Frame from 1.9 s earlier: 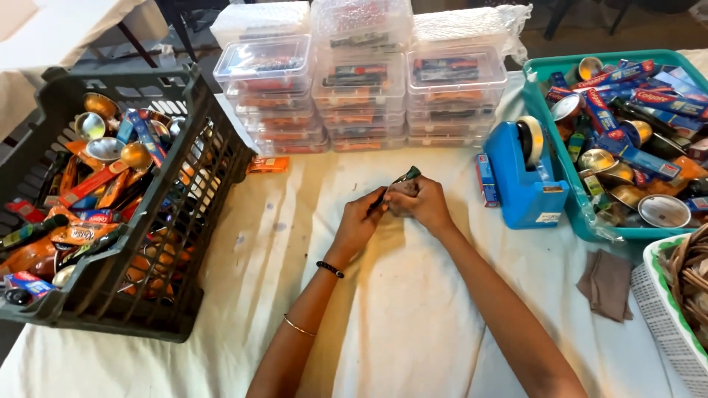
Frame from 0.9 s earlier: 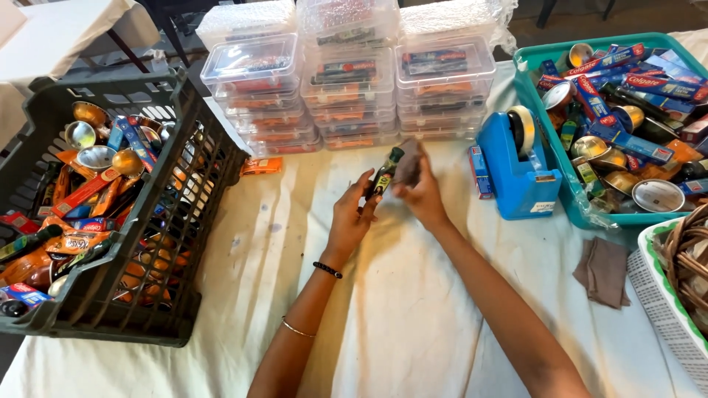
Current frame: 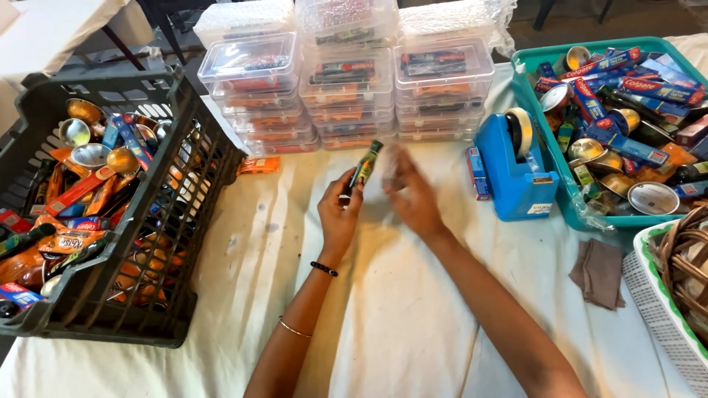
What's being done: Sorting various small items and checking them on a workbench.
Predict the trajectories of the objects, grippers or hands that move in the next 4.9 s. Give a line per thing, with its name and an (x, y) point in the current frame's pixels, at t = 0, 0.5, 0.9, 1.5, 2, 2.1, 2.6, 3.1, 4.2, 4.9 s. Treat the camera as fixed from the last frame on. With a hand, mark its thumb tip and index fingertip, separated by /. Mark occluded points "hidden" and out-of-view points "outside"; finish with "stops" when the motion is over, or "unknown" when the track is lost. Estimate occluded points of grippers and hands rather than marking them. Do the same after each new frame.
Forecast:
small dark green bottle: (362, 172) (381, 189) hidden hidden hidden hidden hidden (391, 208) (406, 206) (390, 209)
stained brown wiping cloth: (391, 166) (366, 195) (346, 278) (316, 328) (349, 264) (349, 263) (356, 253) (395, 205) (422, 187) (402, 196)
left hand: (361, 189)/(355, 174) (365, 202)/(366, 196) (346, 192)/(351, 186) (354, 195)/(358, 192) (353, 195)/(357, 190) (353, 195)/(357, 190) (355, 194)/(360, 190) (359, 193)/(364, 188) (396, 218)/(389, 196) (385, 214)/(385, 204)
right hand: (392, 184)/(393, 156) (373, 207)/(361, 176) (343, 299)/(324, 261) (307, 334)/(284, 301) (344, 271)/(332, 244) (344, 270)/(332, 244) (346, 265)/(345, 239) (375, 208)/(379, 209) (429, 181)/(402, 183) (374, 202)/(370, 182)

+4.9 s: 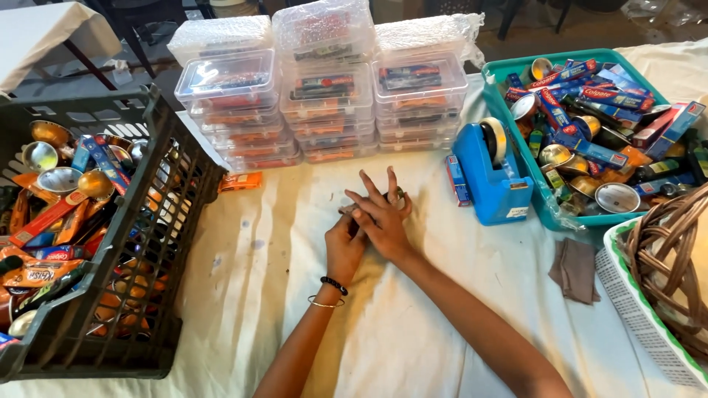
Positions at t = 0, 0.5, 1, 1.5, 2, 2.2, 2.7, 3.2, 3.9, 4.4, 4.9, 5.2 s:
stained brown wiping cloth: (382, 203) (374, 196) (381, 190) (363, 203) hidden hidden hidden (383, 197) (384, 197) (386, 198) (388, 187) (383, 187)
left hand: (366, 222)/(365, 212) (364, 220)/(362, 211) (361, 218)/(358, 204) (361, 216)/(360, 217) (358, 210)/(358, 224) (356, 208)/(354, 231) (348, 209)/(356, 234) (360, 212)/(359, 232) (357, 210)/(357, 223) (363, 214)/(359, 208) stops
right hand: (355, 211)/(349, 191) (368, 197)/(361, 198) (388, 186)/(384, 183) (362, 222)/(350, 200) (367, 224)/(362, 205) (371, 222)/(372, 202) (367, 235)/(380, 218) (385, 200)/(383, 193) (376, 218)/(372, 211) (405, 188)/(406, 181) (398, 195)/(396, 172) (387, 194)/(389, 171)

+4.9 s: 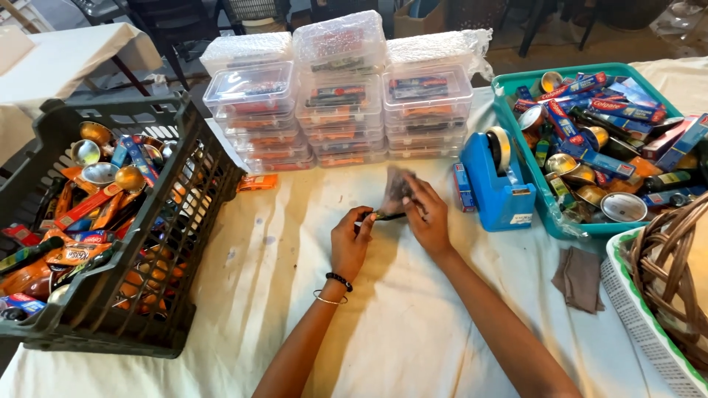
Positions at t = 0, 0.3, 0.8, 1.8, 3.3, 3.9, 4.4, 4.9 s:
stained brown wiping cloth: (396, 190) (392, 190) (381, 208) (384, 213) stops
left hand: (374, 215)/(371, 211) (374, 215)/(371, 210) (367, 214)/(366, 209) (370, 216)/(357, 195) (373, 217)/(361, 196) (374, 216)/(360, 195) (371, 216)/(364, 206) (372, 220)/(365, 214)
right hand: (406, 198)/(404, 176) (396, 197)/(399, 176) (395, 218)/(385, 202) (397, 222)/(389, 202) (385, 225)/(376, 205) (394, 223)/(380, 215) (392, 220)/(384, 210) (382, 227)/(379, 208)

